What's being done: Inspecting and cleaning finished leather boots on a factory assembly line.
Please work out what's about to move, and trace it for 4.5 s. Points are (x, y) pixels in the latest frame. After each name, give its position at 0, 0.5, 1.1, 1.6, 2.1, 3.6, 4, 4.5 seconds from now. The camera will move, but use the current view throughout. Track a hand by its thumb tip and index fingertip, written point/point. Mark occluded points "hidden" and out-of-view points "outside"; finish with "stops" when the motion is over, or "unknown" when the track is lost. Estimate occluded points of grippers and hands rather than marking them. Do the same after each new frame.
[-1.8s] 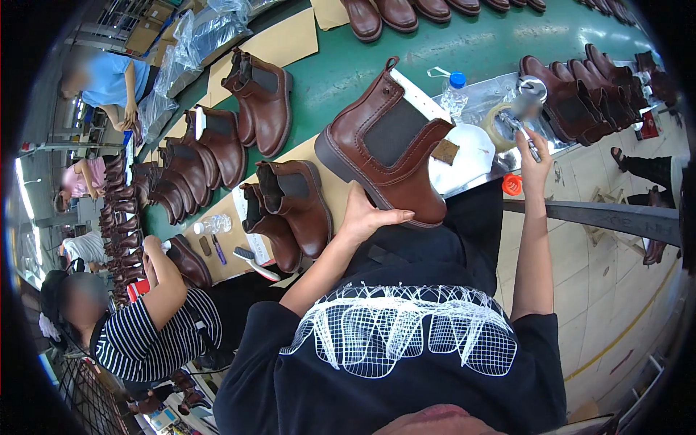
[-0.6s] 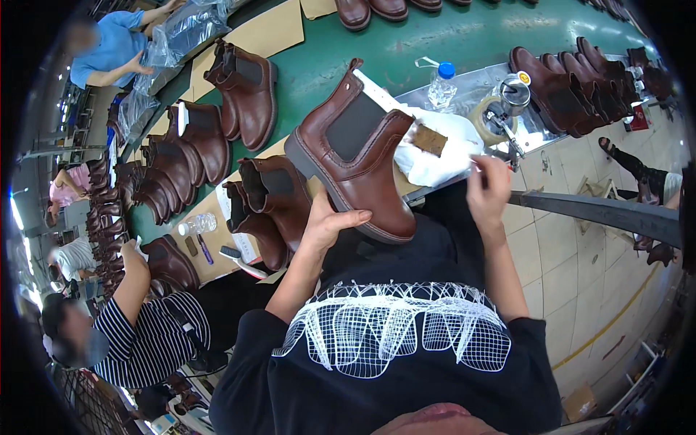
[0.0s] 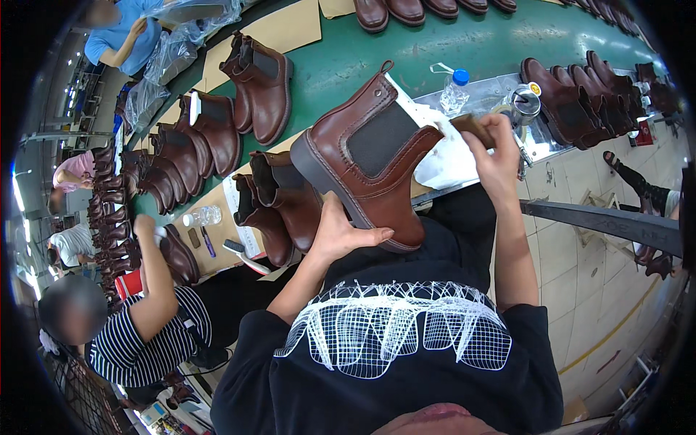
brown leather boot with white insert: (368, 163) (381, 159) (375, 158) (377, 155) (375, 158) (376, 163) (374, 165) (388, 164)
small brown rubber block: (472, 130) (448, 158) (444, 159) (448, 150) (444, 160) (449, 155) (482, 140) (441, 144)
left hand: (387, 234)/(365, 182) (398, 235)/(371, 182) (400, 234)/(371, 180) (402, 231)/(369, 178) (403, 232)/(368, 172) (403, 230)/(369, 172) (401, 227)/(368, 175) (396, 221)/(366, 177)
right hand: (461, 135)/(473, 126) (460, 166)/(452, 150) (459, 163)/(452, 147) (458, 160)/(449, 143) (455, 167)/(448, 151) (461, 161)/(453, 144) (478, 143)/(484, 128) (449, 147)/(448, 132)

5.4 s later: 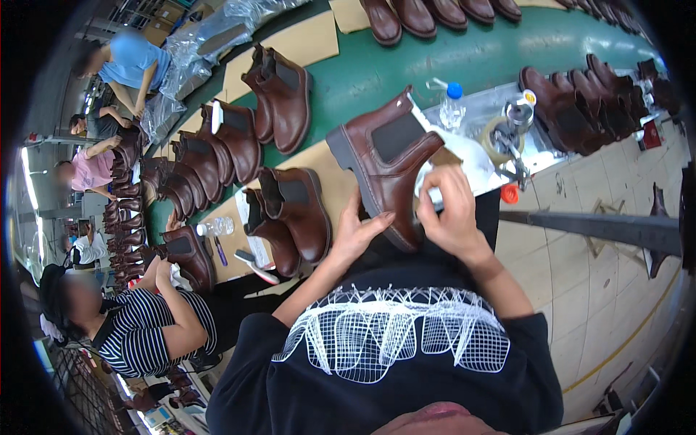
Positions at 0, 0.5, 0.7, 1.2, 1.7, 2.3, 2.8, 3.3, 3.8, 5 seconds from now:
brown leather boot with white insert: (387, 165) (333, 44) (333, 15) (345, 23) stops
brown leather ankle boot: (287, 103) (287, 103) (287, 103) (287, 103) (299, 99) (311, 66) (323, 124) (339, 160) (338, 156) (349, 165)
metal spray gun with cup: (512, 137) (512, 137) (512, 137) (517, 146) (541, 147) (570, 179) (500, 129) (426, 151) (391, 202) (478, 151)
left hand: (395, 220)/(375, 186) (325, 72)/(344, 60) (339, 39)/(357, 40) (325, 96)/(319, 96) (302, 128)/(284, 143) (319, 94)/(319, 85) (297, 135)/(351, 124) (324, 159)/(373, 165) (316, 152)/(367, 153) (332, 165)/(373, 171)
right hand: (429, 193)/(433, 189) (485, 206)/(482, 213) (510, 210)/(512, 208) (520, 186)/(529, 177) (538, 183)/(537, 181) (564, 202)/(560, 182) (512, 181)/(504, 144) (441, 227)/(454, 178) (430, 258)/(441, 216) (472, 204)/(480, 173)

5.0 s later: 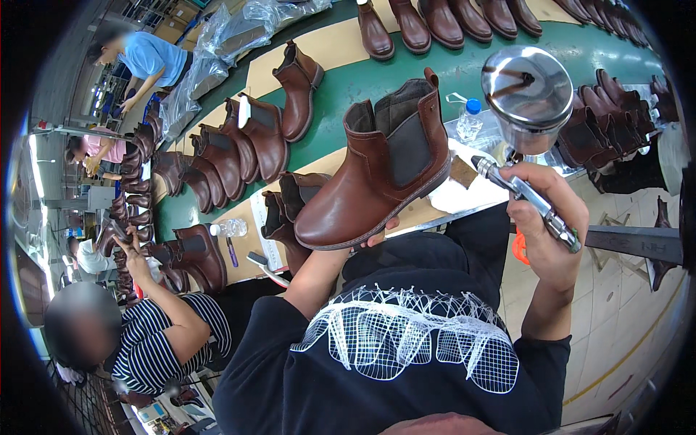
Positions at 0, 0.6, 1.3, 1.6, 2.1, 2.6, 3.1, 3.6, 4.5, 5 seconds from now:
brown leather ankle boot: (375, 169) (371, 164) (370, 160) (365, 159) (353, 155) (354, 132) (350, 121) (352, 122) (343, 33) (343, 32)
metal spray gun with cup: (522, 154) (511, 153) (481, 187) (498, 186) (507, 187) (505, 188) (515, 186) (515, 169) (504, 150) (486, 145)
left hand: (358, 168)/(398, 176) (355, 165)/(393, 157) (353, 163)/(397, 159) (345, 156)/(388, 150) (333, 166)/(380, 149) (354, 178)/(356, 140) (378, 178)/(341, 138) (383, 180)/(339, 139) (335, 57)/(355, 47) (321, 105)/(312, 110)
right hand: (506, 204)/(511, 177) (503, 194)/(500, 171) (468, 243)/(475, 212) (485, 237)/(486, 210) (498, 229)/(498, 206) (494, 229)/(493, 207) (500, 230)/(501, 203) (497, 220)/(499, 188) (502, 185)/(495, 168) (486, 173)/(478, 161)

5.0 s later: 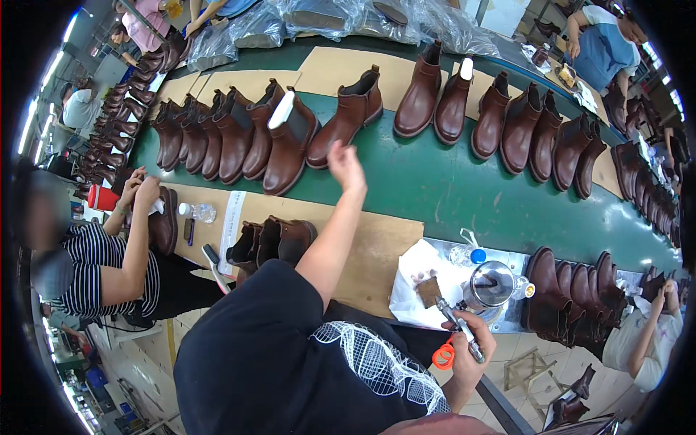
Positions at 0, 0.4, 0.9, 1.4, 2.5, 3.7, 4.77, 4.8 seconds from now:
brown leather ankle boot: (348, 120) (345, 125) (364, 117) (373, 148) (364, 304) (348, 302) (354, 319) (353, 319)
metal spray gun with cup: (473, 307) (462, 310) (458, 304) (456, 337) (454, 384) (437, 381) (479, 382) (477, 382)
left hand: (351, 146)/(338, 143) (308, 153)/(310, 156) (345, 133)/(383, 137) (375, 169)/(391, 156) (374, 309)/(380, 259) (368, 314)/(374, 261) (335, 296)/(366, 266) (334, 295)/(366, 266)
right hand: (458, 330)/(458, 314) (444, 337)/(446, 318) (439, 331)/(442, 313) (434, 363)/(438, 344) (419, 400)/(437, 385) (403, 398)/(421, 385) (450, 393)/(459, 381) (448, 394)/(457, 382)

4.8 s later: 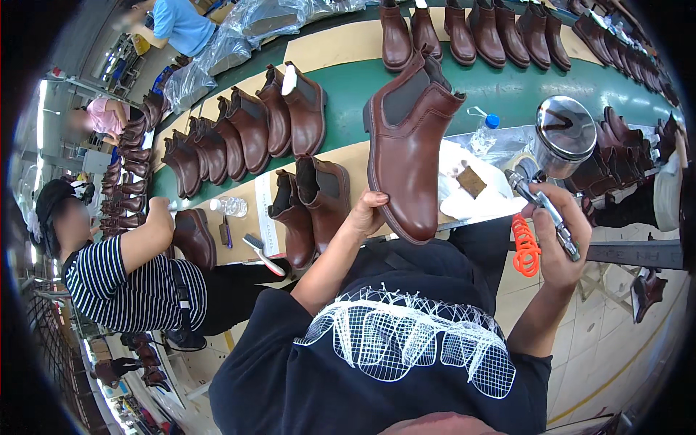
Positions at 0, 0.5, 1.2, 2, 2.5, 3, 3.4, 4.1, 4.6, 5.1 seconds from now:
brown leather ankle boot: (409, 147) (405, 154) (405, 151) (395, 77) (364, 36) (369, 41) stops
brown leather ankle boot: (324, 201) (324, 201) (324, 201) (324, 201) (324, 201) (324, 201) (324, 201) (329, 197) (336, 177) (368, 157)
metal spray gun with cup: (551, 176) (536, 175) (503, 189) (516, 178) (501, 164) (494, 177) (497, 186) (476, 196) (477, 198) (520, 161)
left hand: (386, 197)/(404, 171) (346, 167)/(404, 161) (351, 168)/(405, 174) (354, 126)/(395, 119) (345, 71)/(366, 69) (362, 109)/(348, 106) (396, 222)/(400, 211) (305, 244)/(328, 240) (313, 198)/(358, 186) (367, 202)/(372, 175)
right hand: (536, 208)/(536, 191) (518, 216)/(520, 191) (485, 239)/(496, 212) (507, 208)/(504, 195) (500, 189)/(493, 178) (491, 205)/(487, 191) (491, 218)/(488, 203) (474, 227)/(468, 213) (477, 232)/(473, 215) (509, 206)/(504, 177)

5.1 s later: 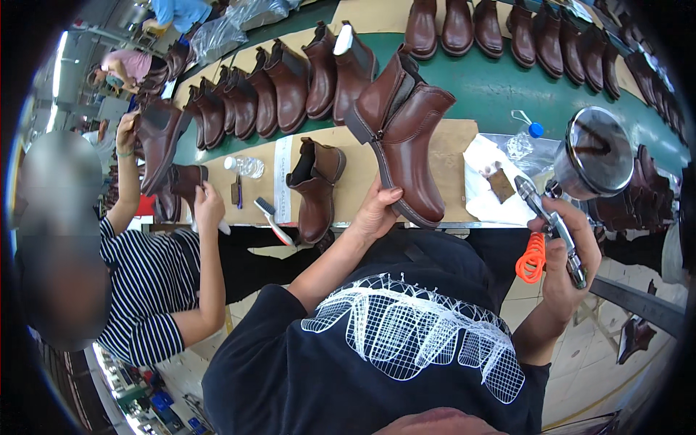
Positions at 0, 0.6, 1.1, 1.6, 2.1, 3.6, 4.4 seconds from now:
brown leather ankle boot: (403, 139) (408, 105) (408, 103) (409, 108) (418, 118) (417, 138) (418, 137)
metal spray gun with cup: (571, 194) (545, 192) (537, 187) (547, 187) (562, 187) (576, 186) (557, 199)
left hand: (397, 189)/(405, 160) (429, 177)/(384, 123) (429, 176)/(384, 119) (427, 180)/(390, 122) (418, 181)/(406, 133) (373, 151)/(430, 141) (371, 145)/(436, 143)
right hand: (552, 238)/(549, 202) (515, 256)/(524, 214) (506, 255)/(518, 214) (519, 245)/(527, 210) (537, 238)/(541, 208) (551, 233)/(555, 203) (529, 250)/(535, 219)

